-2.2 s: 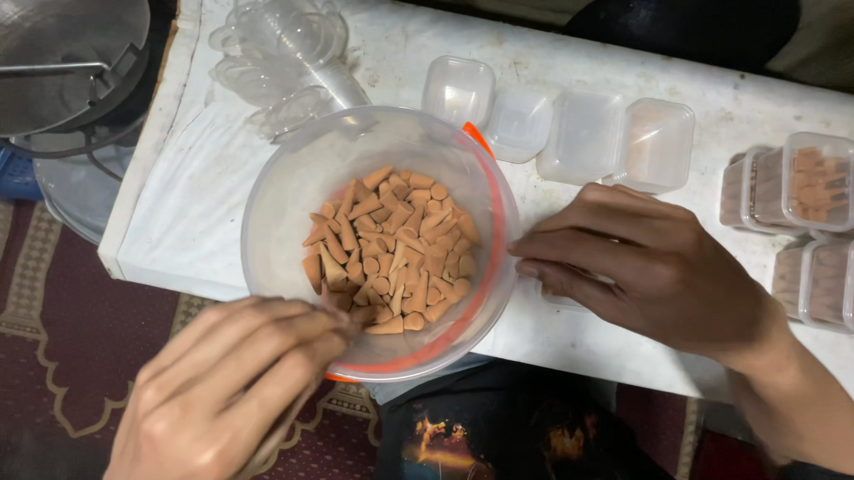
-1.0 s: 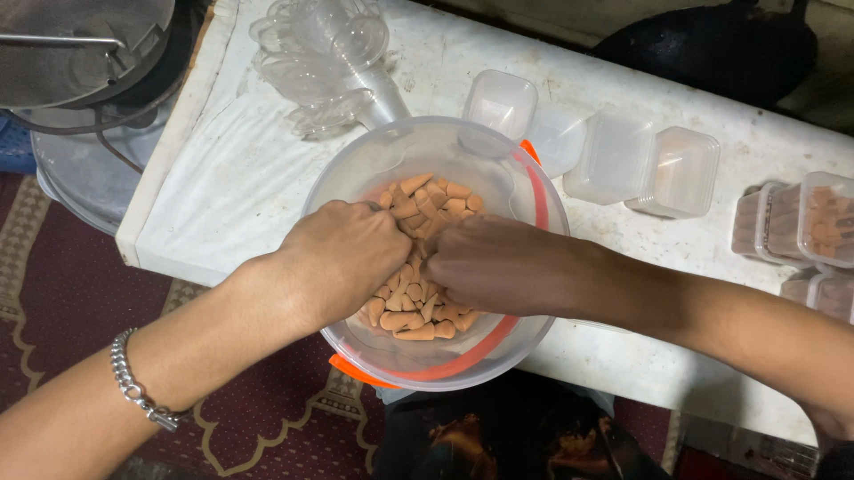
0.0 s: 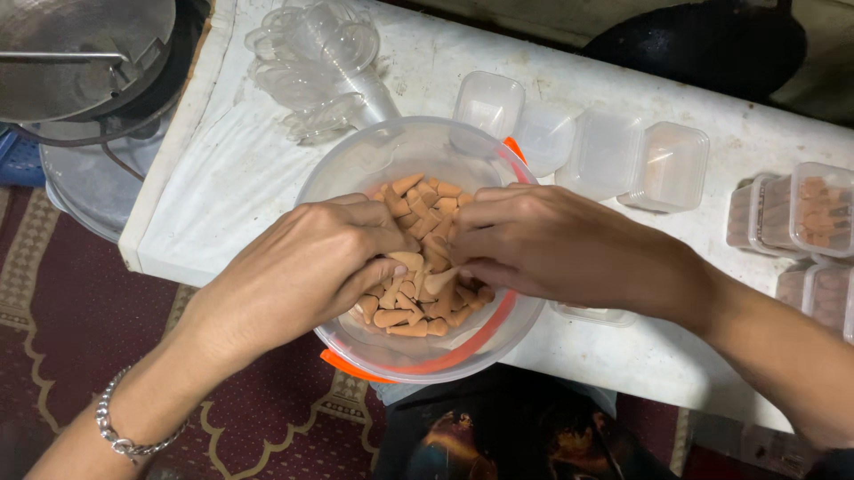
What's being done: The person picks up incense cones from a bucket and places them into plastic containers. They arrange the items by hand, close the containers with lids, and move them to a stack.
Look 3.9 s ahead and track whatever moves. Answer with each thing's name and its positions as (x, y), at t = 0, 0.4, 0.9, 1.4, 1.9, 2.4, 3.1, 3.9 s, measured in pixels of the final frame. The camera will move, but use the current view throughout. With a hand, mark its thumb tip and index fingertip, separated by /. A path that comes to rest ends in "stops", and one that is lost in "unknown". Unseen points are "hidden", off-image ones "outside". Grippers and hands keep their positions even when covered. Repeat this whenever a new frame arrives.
brown incense cone: (404, 261) (464, 257) (678, 333) (703, 343) (651, 305) hidden hidden (608, 301)
brown incense cone: (439, 280) (524, 272) (663, 300) (720, 314) hidden hidden hidden (613, 304)
left hand: (403, 268)/(390, 274) (463, 273)/(458, 263) (672, 350)/(658, 341) (703, 358)/(682, 355) (644, 308)/(622, 305) (618, 302)/(603, 302) (606, 311)/(596, 298) (598, 318)/(599, 256)
right hand: (462, 273)/(469, 270) (568, 267)/(561, 256) (709, 300)/(719, 280) (757, 316)/(772, 305) (665, 313)/(670, 307) (630, 306)/(634, 312) (624, 311)/(627, 312) (628, 317)/(624, 317)

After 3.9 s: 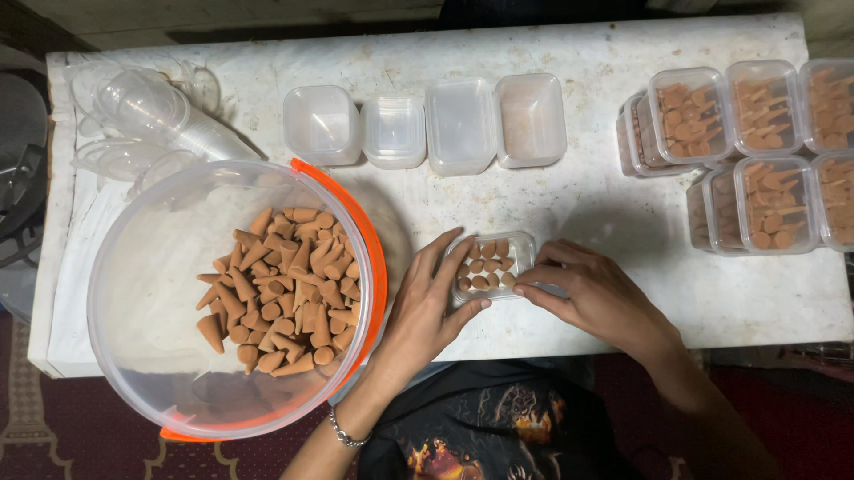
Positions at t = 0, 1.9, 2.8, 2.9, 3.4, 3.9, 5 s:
left hand: (488, 300)/(472, 238) outside (171, 296)/(192, 316) (187, 295)/(203, 314) (195, 292)/(206, 319) (199, 293)/(206, 314) (249, 317)/(249, 321)
right hand: (524, 288)/(522, 289) (476, 285)/(472, 278) (293, 238)/(279, 252) (305, 227)/(288, 240) (294, 233)/(291, 251) (243, 230)/(261, 240) (348, 248)/(344, 261)

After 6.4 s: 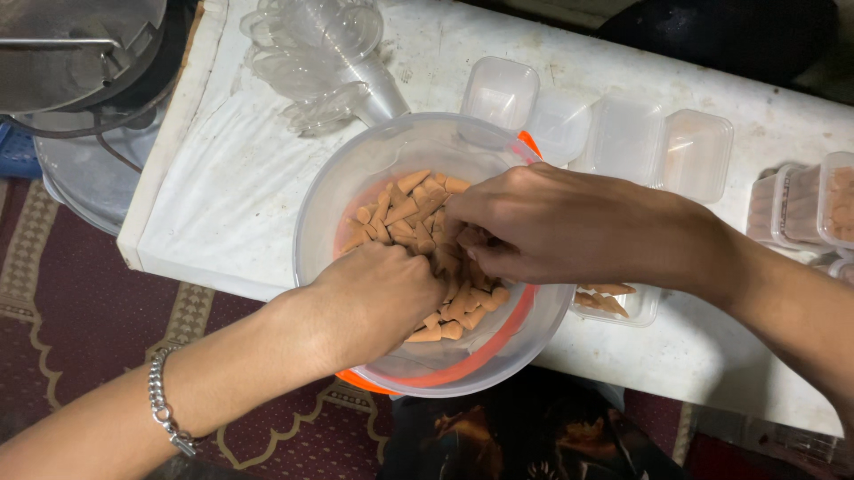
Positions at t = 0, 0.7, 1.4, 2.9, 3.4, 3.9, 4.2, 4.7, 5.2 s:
brown incense cone: hidden hidden (610, 367) (603, 296) (610, 296) (611, 280) (606, 279) stops
brown incense cone: hidden (533, 228) (699, 276) (654, 264) (669, 267) (648, 281) (637, 286) (638, 269) (643, 279)
left hand: (388, 292)/(400, 314) (418, 299)/(416, 294) (693, 384)/(666, 369) (630, 301)/(636, 277) (640, 303)/(635, 288) (647, 287)/(630, 279) (637, 285)/(623, 277) (633, 284)/(622, 279) (642, 287)/(635, 287)
right hand: (488, 243)/(496, 262) (546, 246)/(524, 234) (709, 294)/(705, 277) (657, 273)/(659, 273) (685, 285)/(673, 269) (654, 293)/(656, 280) (643, 294)/(647, 290) (655, 268)/(655, 281) (664, 277)/(658, 272)

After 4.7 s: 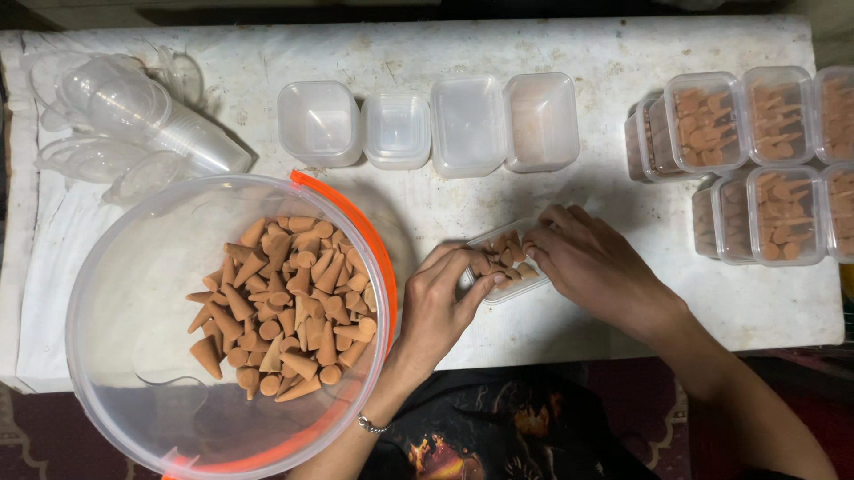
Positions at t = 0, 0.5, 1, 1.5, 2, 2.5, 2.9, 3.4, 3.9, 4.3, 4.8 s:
brown incense cone: (518, 252) (522, 262) (506, 269) stops
left hand: (503, 275)/(488, 275) (508, 278)/(500, 280) (452, 259)/(454, 248) (525, 320)/(469, 236) (501, 315)/(478, 234) (495, 321)/(472, 239) (499, 325)/(464, 236) (478, 292)/(478, 257) (469, 284)/(461, 239) (471, 285)/(466, 245) (472, 286)/(467, 245)
right hand: (531, 248)/(540, 258) (539, 256)/(540, 249) (620, 220)/(588, 236) (560, 248)/(548, 240) (529, 267)/(521, 262) (524, 275)/(530, 270) (539, 284)/(537, 262) (558, 268)/(555, 246) (540, 268)/(535, 262) (537, 264)/(530, 266) (532, 258)/(530, 257)

